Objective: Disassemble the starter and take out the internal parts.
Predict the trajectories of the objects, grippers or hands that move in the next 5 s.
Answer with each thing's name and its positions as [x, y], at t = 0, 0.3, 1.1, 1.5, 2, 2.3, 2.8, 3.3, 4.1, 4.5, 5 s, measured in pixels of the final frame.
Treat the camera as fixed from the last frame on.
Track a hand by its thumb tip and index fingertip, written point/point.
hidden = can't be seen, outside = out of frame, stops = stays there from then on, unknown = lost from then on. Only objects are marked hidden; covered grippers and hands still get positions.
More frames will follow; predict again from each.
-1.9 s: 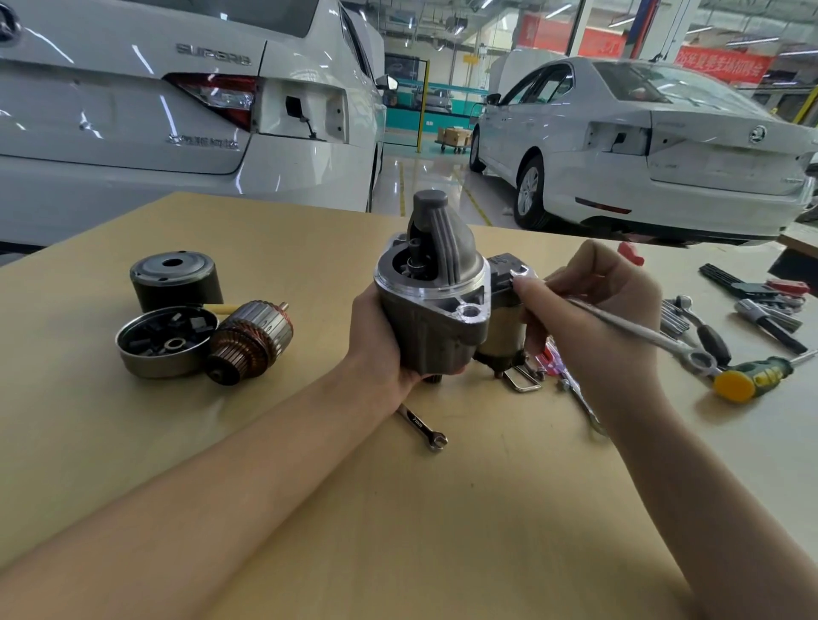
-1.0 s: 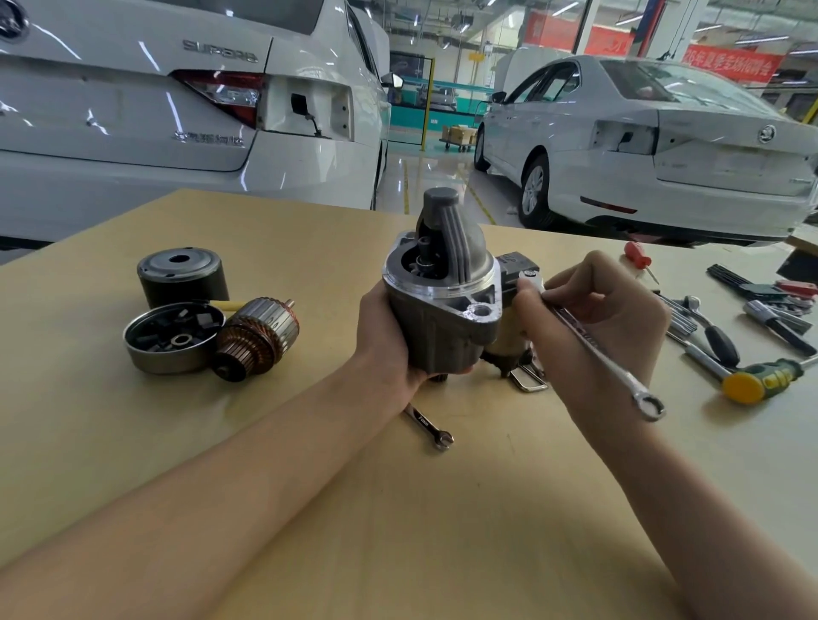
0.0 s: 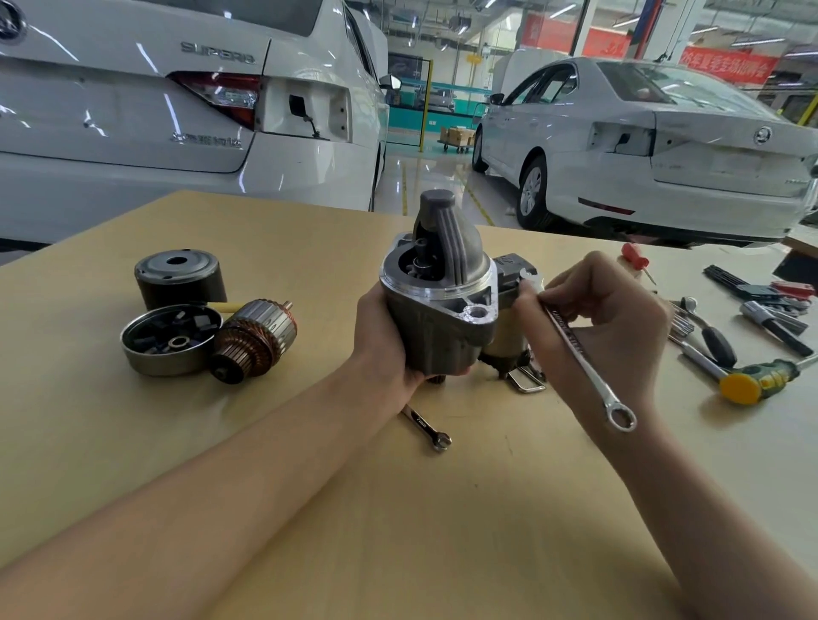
silver combination wrench: [579, 352] [582, 346] [665, 302] [577, 345] [554, 353] [646, 290] [649, 277] [558, 352] [661, 296] [563, 348] [590, 268]
cylindrical starter solenoid: [507, 336] [507, 337] [512, 333] [507, 337] [495, 349] [513, 333] [512, 335] [500, 349] [513, 335] [506, 340] [512, 334]
right hand: [527, 284]/[550, 309] [526, 286]/[548, 310] [564, 254]/[605, 269] [529, 288]/[551, 311] [527, 289]/[550, 321] [535, 285]/[585, 282] [574, 238]/[610, 263] [522, 294]/[545, 321] [573, 246]/[627, 273] [522, 290]/[551, 312] [542, 281]/[563, 268]

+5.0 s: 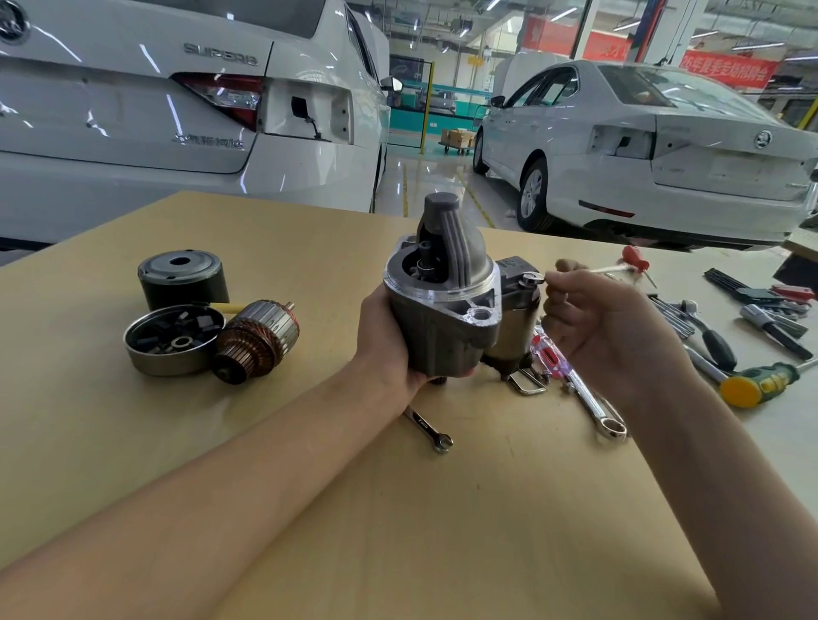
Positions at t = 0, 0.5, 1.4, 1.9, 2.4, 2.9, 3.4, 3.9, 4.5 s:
silver combination wrench: [591, 271] [595, 346] [584, 351] [586, 267] [587, 360] [592, 354] [626, 332] [588, 360] [590, 271]
right hand: [543, 283]/[564, 270] [522, 279]/[552, 308] [526, 284]/[555, 325] [541, 270]/[544, 260] [524, 281]/[552, 317] [531, 280]/[565, 323] [532, 273]/[582, 307] [529, 286]/[563, 329] [557, 269]/[560, 259]

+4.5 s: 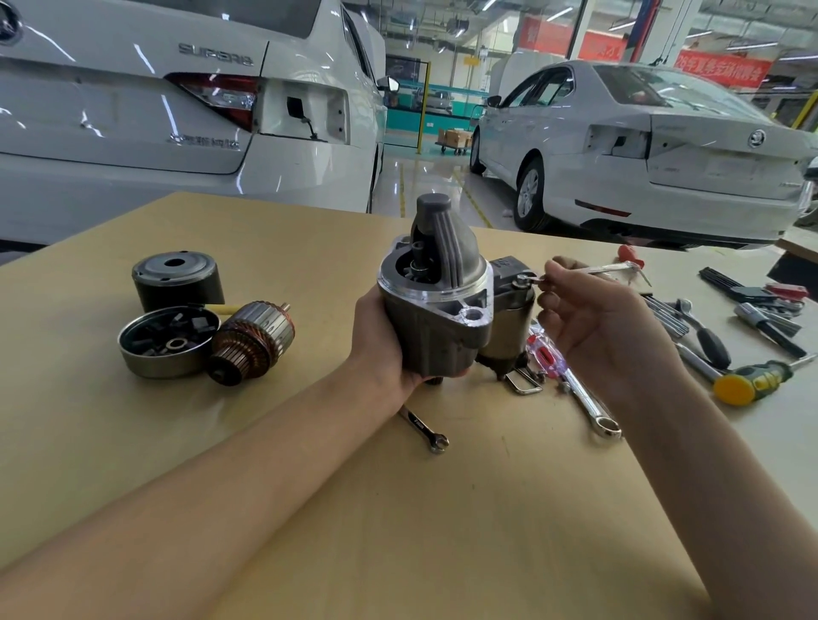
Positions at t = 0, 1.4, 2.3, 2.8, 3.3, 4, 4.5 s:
silver combination wrench: [584, 271] [646, 283] [632, 300] [632, 268] [577, 359] [606, 340] [625, 263]
right hand: [551, 269]/[554, 259] [564, 249]/[590, 262] [519, 280]/[575, 287] [568, 245]/[588, 258] [518, 283]/[548, 314] [519, 277]/[554, 308] [596, 252]/[579, 260]

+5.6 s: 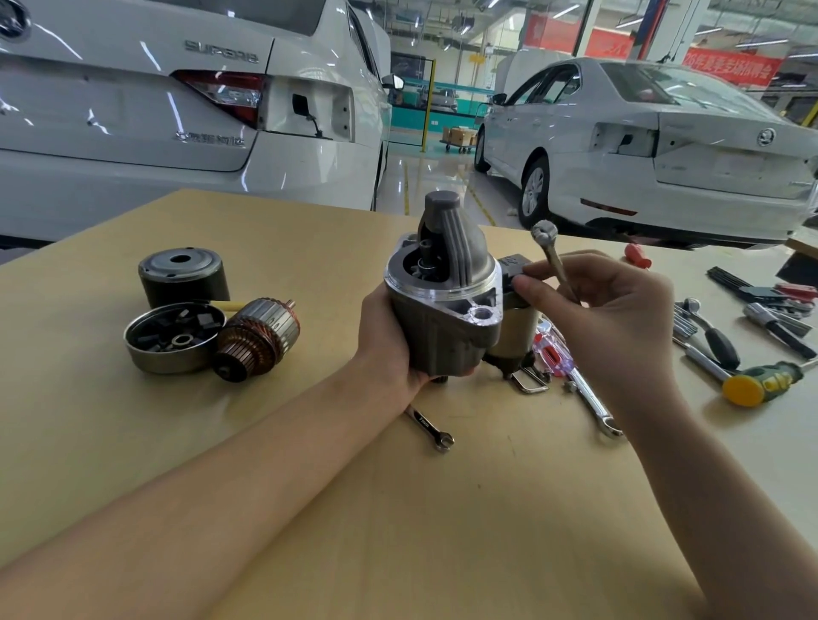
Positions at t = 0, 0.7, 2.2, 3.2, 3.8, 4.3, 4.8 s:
gray metal starter drive housing: [444, 293] [441, 292] [426, 242] [386, 212] [419, 232] [436, 214] [488, 236]
silver combination wrench: [561, 275] [590, 307] hidden [639, 370] stops
cylindrical starter solenoid: [514, 335] [517, 333] [521, 287] [498, 328] [486, 340] [469, 383] [469, 383]
pinion drive gear assembly: [424, 262] [422, 264] [442, 310] [391, 256] [412, 281] [446, 258] [487, 232]
small solenoid bolt: hidden [553, 322] hidden hidden [610, 385] stops
left hand: [409, 274]/[457, 275] [409, 274]/[457, 275] [400, 223]/[470, 257] [360, 183]/[439, 230] [386, 198]/[471, 245] [476, 242]/[449, 211] [529, 298]/[458, 210]
right hand: [515, 280]/[527, 261] [546, 324]/[559, 332] [508, 307]/[490, 289] [477, 310]/[475, 288] [466, 343]/[492, 337] [451, 331]/[457, 263] [444, 342]/[448, 277]

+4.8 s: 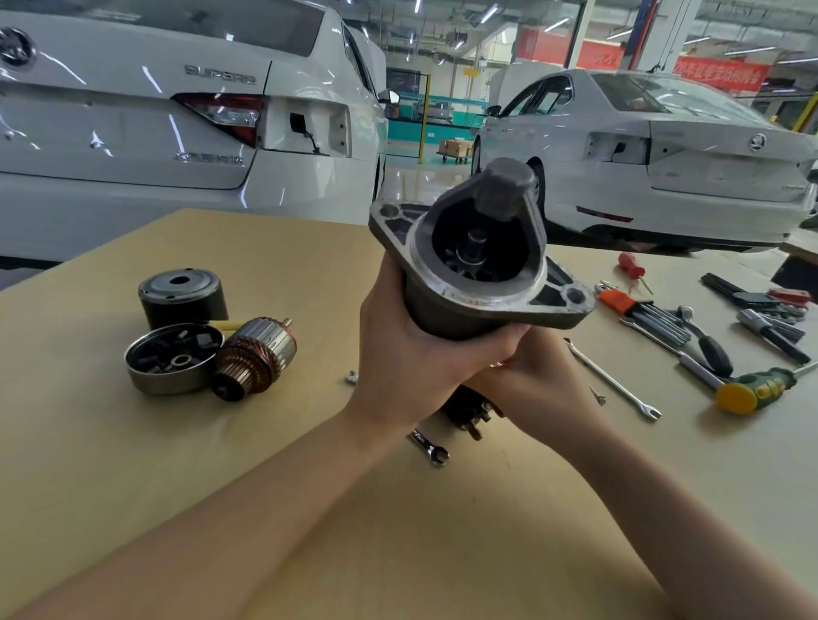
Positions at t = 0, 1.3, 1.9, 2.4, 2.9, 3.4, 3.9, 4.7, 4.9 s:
gray metal starter drive housing: [476, 256] [430, 252] [449, 260] [472, 238] [502, 265] [521, 282] [515, 278] [537, 249] [642, 117]
pinion drive gear assembly: [474, 252] [445, 317] [446, 282] [480, 232] [522, 290] [529, 316] [488, 311] [445, 305] [462, 295]
left hand: [516, 316]/[447, 231] [415, 221]/[465, 253] [405, 224]/[502, 267] [502, 297]/[449, 215] [527, 325]/[467, 242] [537, 333]/[473, 248] [541, 339]/[488, 235] [482, 341]/[474, 289] [477, 333]/[473, 281]
right hand: [436, 359]/[439, 296] [467, 303]/[475, 332] [572, 258]/[523, 264] [572, 244]/[460, 269] [521, 280]/[454, 260] [519, 325]/[482, 270] [531, 291]/[510, 270] [573, 219]/[522, 206] [675, 121]/[606, 93]

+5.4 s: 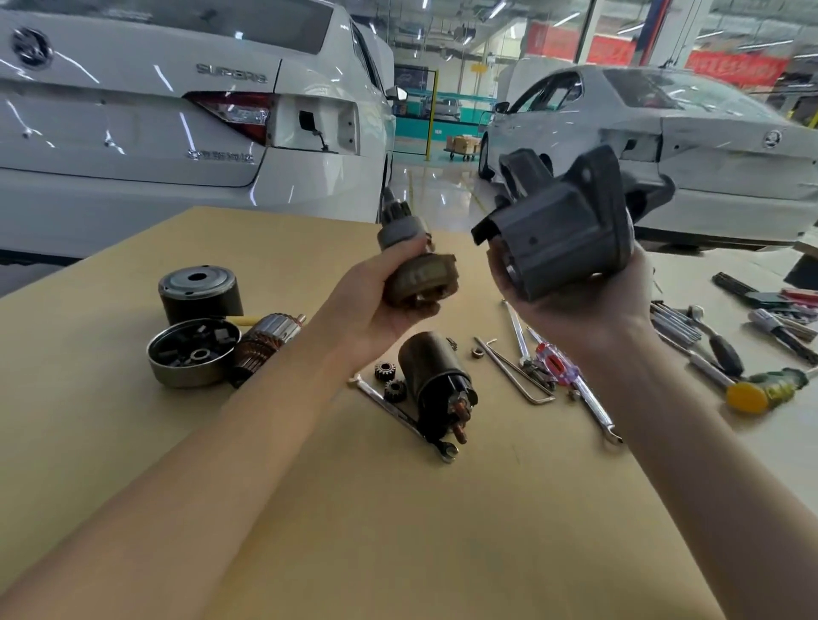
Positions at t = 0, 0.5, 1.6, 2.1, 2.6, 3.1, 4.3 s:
gray metal starter drive housing: [569, 224] [563, 259] [554, 268] [546, 280] [522, 282] [545, 276] [521, 281]
pinion drive gear assembly: [412, 256] [358, 308] [363, 351] [313, 338] stops
small black rubber plug: [484, 231] [488, 255] [476, 266] [461, 279] [445, 291] [462, 288] [387, 255]
left hand: [428, 245]/[438, 250] [385, 288]/[372, 301] [392, 326]/[390, 319] [475, 273]/[483, 245] [437, 265]/[463, 268] [420, 262]/[432, 242] [377, 222]/[396, 249]
right hand: [595, 209]/[536, 203] [578, 239]/[540, 231] [570, 248]/[531, 243] [554, 260]/[519, 249] [550, 251]/[497, 249] [569, 244]/[504, 242] [551, 259]/[507, 248]

